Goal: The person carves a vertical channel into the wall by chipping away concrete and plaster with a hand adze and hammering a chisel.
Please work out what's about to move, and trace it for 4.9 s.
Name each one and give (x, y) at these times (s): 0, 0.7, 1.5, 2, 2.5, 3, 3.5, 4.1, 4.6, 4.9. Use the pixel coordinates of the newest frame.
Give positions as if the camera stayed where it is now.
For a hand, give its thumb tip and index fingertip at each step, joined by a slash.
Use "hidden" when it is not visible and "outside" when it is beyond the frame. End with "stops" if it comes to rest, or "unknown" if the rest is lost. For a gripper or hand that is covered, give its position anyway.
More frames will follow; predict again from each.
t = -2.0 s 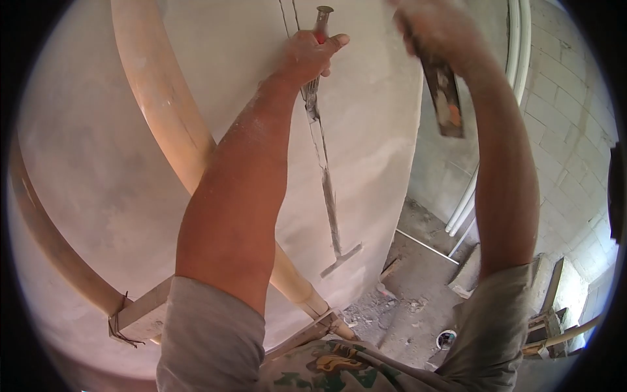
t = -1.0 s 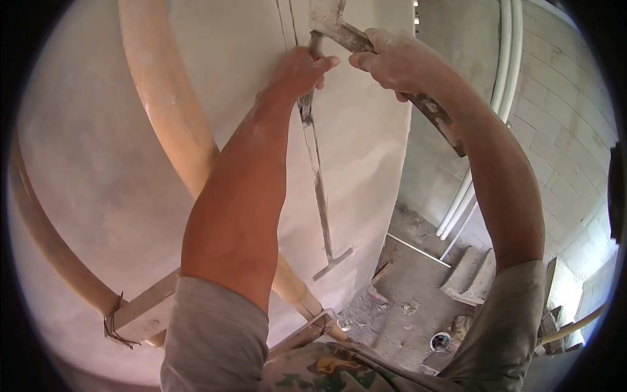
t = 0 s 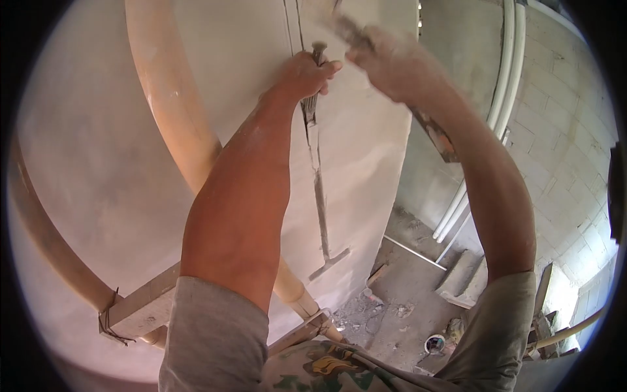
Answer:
steel chisel with red grip: (313, 86) (321, 95) (317, 104) (316, 112) (315, 112) (315, 114) (332, 124) (343, 107) (351, 148) (206, 282)
L-shaped metal hand adze: (361, 41) (402, 44) (376, 70) (357, 95) (357, 93) (358, 99) (405, 125) (429, 148) (362, 272) (384, 232)
left hand: (340, 66)/(326, 77) (351, 77)/(336, 85) (347, 98)/(327, 104) (343, 104)/(322, 107) (342, 105)/(320, 110) (343, 105)/(322, 110) (352, 131)/(336, 131) (376, 89)/(354, 104) (395, 38)/(357, 91) (145, 195)/(196, 194)
right hand: (353, 49)/(363, 49) (386, 38)/(398, 41) (376, 77)/(373, 71) (364, 96)/(371, 93) (353, 106)/(367, 100) (357, 109)/(369, 108) (394, 136)/(404, 146) (415, 160)/(416, 166) (355, 274)/(365, 272) (364, 258)/(365, 258)

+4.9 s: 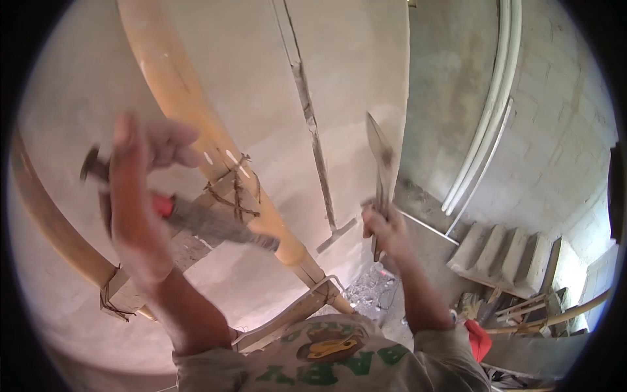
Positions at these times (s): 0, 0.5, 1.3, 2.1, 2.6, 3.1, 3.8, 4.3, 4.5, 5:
steel chisel with red grip: (186, 214) (206, 246) (210, 244) (215, 247) (215, 246) (216, 245) (216, 246) (217, 243) (216, 241) (212, 240)
L-shaped metal hand adze: (383, 186) (409, 148) (345, 154) (385, 138) (359, 152) (351, 165) (382, 149) (367, 153) (412, 172) (400, 170)
left hand: (132, 120)/(182, 133) (209, 185)/(202, 199) (211, 178)/(201, 195) (209, 175)/(198, 203) (209, 178)/(196, 208) (208, 179)/(194, 199) (209, 179)/(198, 196) stops
right hand: (364, 213)/(365, 215) (365, 162)/(366, 157) (347, 170)/(351, 178) (363, 157)/(365, 167) (350, 173)/(354, 181) (346, 182)/(350, 187) (360, 161)/(362, 172) (354, 168)/(358, 176) (359, 158)/(360, 162) (352, 160)/(350, 170)

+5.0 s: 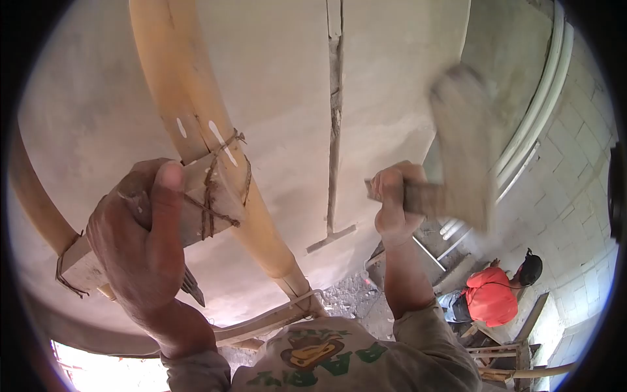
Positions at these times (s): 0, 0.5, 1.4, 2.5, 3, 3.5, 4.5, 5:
steel chisel with red grip: (165, 251) (165, 251) (162, 254) (155, 241) (155, 235) (155, 242) (156, 247) (158, 249)
L-shaped metal hand adze: (436, 199) (412, 166) (363, 153) (350, 151) (343, 142) (349, 144) (393, 191) (418, 179)
left hand: (169, 161)/(165, 177) (171, 166)/(169, 181) (173, 178)/(158, 177) (170, 186)/(159, 176) (176, 192)/(161, 180) (182, 187)/(155, 171) stops
right hand: (380, 171)/(374, 182) (366, 167)/(364, 177) (348, 166)/(353, 179) (337, 164)/(341, 178) (332, 162)/(335, 174) (335, 160)/(338, 170) (346, 150)/(346, 162) (360, 151)/(360, 154)

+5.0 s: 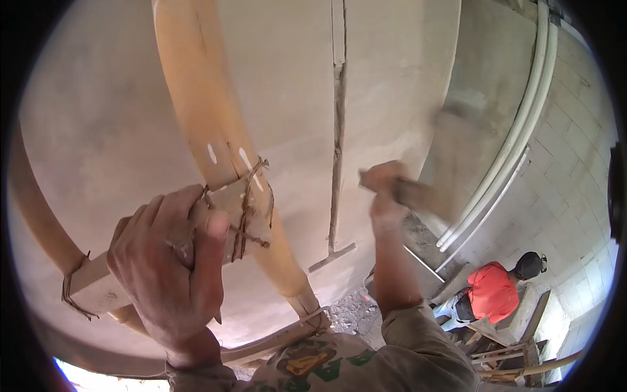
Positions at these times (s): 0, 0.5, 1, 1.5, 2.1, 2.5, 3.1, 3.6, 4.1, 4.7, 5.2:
steel chisel with red grip: (195, 272) (197, 278) (205, 273) (205, 278) (205, 277) (210, 278) (220, 274) (222, 276) (229, 256) (243, 262) (223, 272)
L-shaped metal hand adze: (419, 196) (435, 216) (442, 215) (393, 189) (423, 218) (378, 198) (423, 212) (429, 207) (412, 192) (440, 213) (425, 232)
left hand: (222, 213)/(194, 199) (219, 210)/(197, 196) (221, 209)/(199, 196) (221, 209)/(202, 199) (221, 208)/(201, 193) (220, 205)/(202, 191) (217, 206)/(205, 192) (214, 208)/(203, 194) (219, 182)/(210, 173) (233, 182)/(217, 169) (218, 199)/(202, 184)
right hand: (365, 172)/(364, 176) (385, 181)/(376, 190) (387, 175)/(382, 178) (371, 198)/(366, 202) (379, 195)/(376, 200) (362, 206)/(364, 216) (400, 200)/(397, 202) (402, 191)/(399, 199) (391, 184)/(387, 191) (391, 185)/(390, 181) (383, 194)/(379, 199)

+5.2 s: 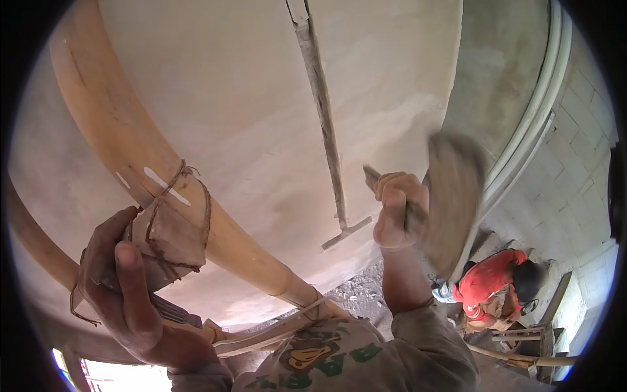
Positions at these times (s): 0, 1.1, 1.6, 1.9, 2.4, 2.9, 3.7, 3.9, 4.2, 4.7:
steel chisel with red grip: (149, 302) (148, 342) (145, 319) (166, 306) (161, 306) (161, 303) (149, 307) (150, 321) (149, 309) (144, 309)
L-shaped metal hand adze: (429, 225) (346, 245) (407, 226) (374, 166) (368, 158) (364, 158) (405, 147) (349, 169) (399, 173) (389, 162)
left hand: (122, 238)/(130, 211) (127, 311)/(127, 282) (115, 269)/(122, 242) (127, 247)/(135, 220) (125, 242)/(134, 217) (127, 232)/(132, 207) (125, 242)/(127, 222) (126, 257)/(126, 235) (124, 243)/(125, 223) (127, 243)/(125, 224)
right hand: (374, 178)/(371, 183) (310, 225)/(316, 227) (352, 184)/(350, 188) (356, 182)/(358, 193) (352, 169)/(356, 181) (351, 158)/(354, 163) (356, 142)/(353, 155) (338, 173)/(344, 184) (354, 153)/(356, 170) (351, 150)/(353, 170)

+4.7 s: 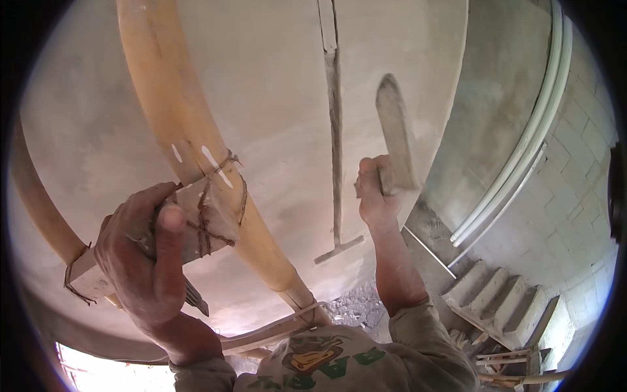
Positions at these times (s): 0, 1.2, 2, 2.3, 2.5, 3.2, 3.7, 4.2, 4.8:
steel chisel with red grip: (172, 276) (195, 268) (168, 277) (180, 272) (175, 278) (171, 286) (164, 281) (174, 281) (178, 285)
L-shaped metal hand adze: (392, 176) (404, 174) (349, 193) (354, 185) (344, 206) (363, 203) (344, 216) (344, 251) (368, 211)
left hand: (175, 206)/(165, 194) (184, 196)/(182, 181) (148, 211)/(158, 196) (162, 209)/(170, 194) (159, 210)/(165, 195) (159, 217)/(161, 200) (148, 221)/(157, 203) (160, 213)/(165, 202) (172, 206)/(165, 200)
right hand: (361, 164)/(361, 181) (365, 166)/(363, 180) (341, 199)/(343, 208) (342, 184)/(344, 187) (339, 210)/(339, 217) (347, 209)/(346, 213) (333, 224)/(336, 228) (342, 265)/(345, 269) (362, 240)/(364, 242)

